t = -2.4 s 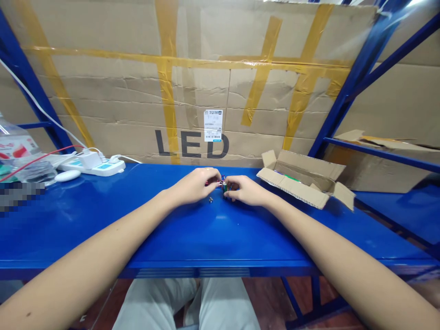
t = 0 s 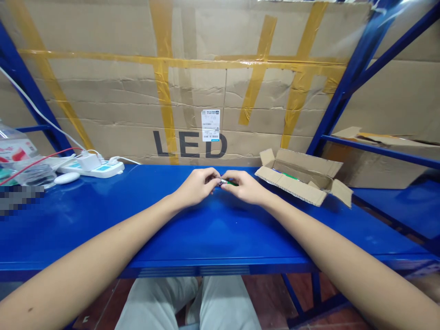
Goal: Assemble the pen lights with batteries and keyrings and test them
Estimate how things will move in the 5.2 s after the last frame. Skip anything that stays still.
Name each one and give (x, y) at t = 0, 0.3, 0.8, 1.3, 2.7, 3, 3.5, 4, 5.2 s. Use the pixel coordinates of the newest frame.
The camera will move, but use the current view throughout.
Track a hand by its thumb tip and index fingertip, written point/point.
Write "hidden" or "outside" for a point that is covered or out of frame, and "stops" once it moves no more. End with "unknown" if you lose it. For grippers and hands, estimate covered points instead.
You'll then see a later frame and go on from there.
right hand: (222, 187)/(222, 186) (226, 181)/(226, 184) (225, 182)/(229, 191) (226, 181)/(229, 191) (226, 181)/(225, 183) (224, 183)/(230, 186) (229, 188)/(231, 189) (227, 182)/(232, 185) (226, 184)/(231, 189)

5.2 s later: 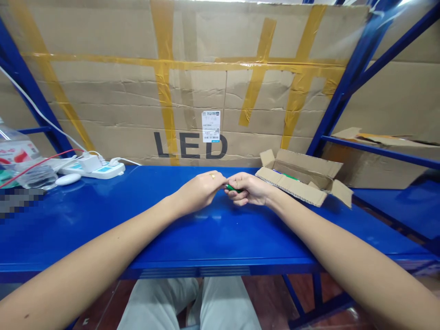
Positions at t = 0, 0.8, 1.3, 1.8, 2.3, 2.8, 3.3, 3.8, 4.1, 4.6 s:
green pen light barrel: (230, 188) (230, 180) (216, 172) (215, 175) (215, 179) hidden hidden hidden (217, 185) (212, 190)
left hand: (221, 184)/(226, 188) (226, 184)/(233, 168) (220, 183)/(218, 161) (218, 177)/(217, 179) (222, 180)/(221, 183) (224, 176)/(221, 181) (219, 181)/(222, 182) (217, 185)/(221, 188) (216, 187)/(221, 185) (216, 193)/(216, 192)
right hand: (227, 184)/(231, 190) (225, 169)/(225, 175) (235, 169)/(236, 173) (232, 193)/(236, 194) (223, 181)/(226, 183) (222, 177)/(225, 184) (225, 183)/(223, 187) (223, 190)/(223, 187) (225, 193)/(222, 191) (226, 194)/(225, 190)

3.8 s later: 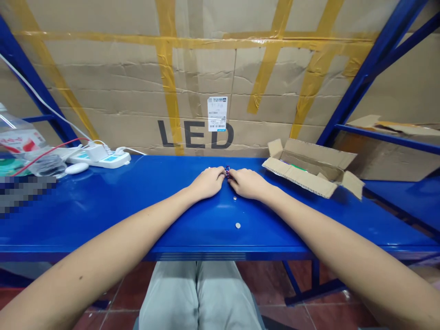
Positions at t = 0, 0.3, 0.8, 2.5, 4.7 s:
green pen light barrel: hidden (222, 175) (218, 179) (212, 184) (212, 184)
right hand: (229, 180)/(229, 177) (231, 183)/(227, 181) (231, 184)/(231, 180) (234, 183)/(232, 183) (287, 168)/(289, 168)

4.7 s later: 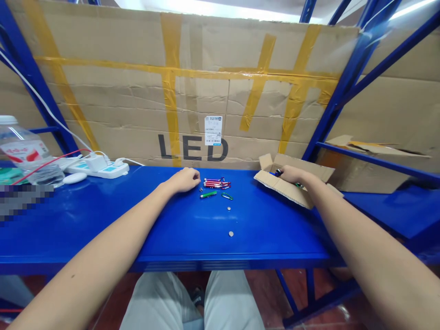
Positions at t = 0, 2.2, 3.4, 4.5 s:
small open cardboard box: (294, 182) (293, 184) (274, 186) (274, 185)
right hand: (277, 180)/(279, 180) (275, 185)/(270, 183) (261, 188)/(253, 177) (266, 175)/(270, 173)

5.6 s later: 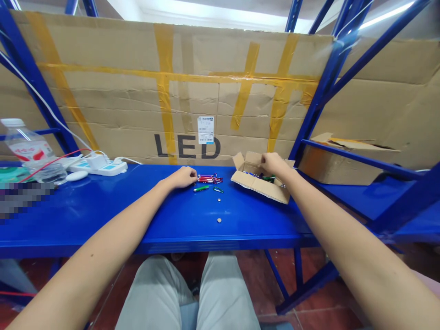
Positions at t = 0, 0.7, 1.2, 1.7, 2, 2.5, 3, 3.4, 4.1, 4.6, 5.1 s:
small open cardboard box: (263, 179) (266, 176) (296, 179) stops
left hand: (199, 179)/(196, 182) (199, 176)/(198, 179) (195, 175)/(196, 177) (200, 184)/(200, 185) (203, 191)/(201, 191) (203, 171)/(204, 171) (211, 182)/(208, 181) (207, 197)/(209, 199) (214, 172)/(215, 173) (215, 194)/(217, 197) (210, 175)/(210, 176)
right hand: (258, 167)/(260, 165) (239, 176)/(237, 177) (260, 170)/(261, 170) (219, 180)/(219, 181) (207, 201)/(207, 200) (214, 185)/(210, 183) (216, 175)/(217, 173) (217, 177)/(216, 175) (217, 176)/(212, 174) (222, 174)/(216, 172) (217, 176)/(216, 175)

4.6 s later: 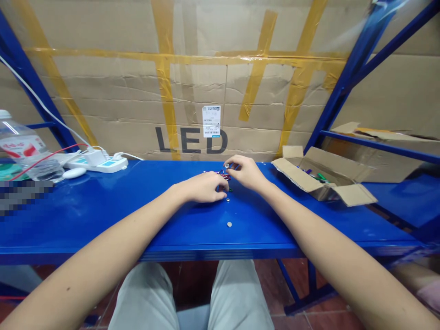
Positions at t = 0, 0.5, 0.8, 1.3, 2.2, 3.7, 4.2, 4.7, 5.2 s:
left hand: (223, 194)/(226, 196) (217, 172)/(218, 173) (219, 169)/(224, 170) (229, 218)/(231, 215) (221, 170)/(224, 172) (222, 166)/(222, 170) (223, 168)/(222, 171) (225, 169)/(225, 171) (222, 165)/(222, 168)

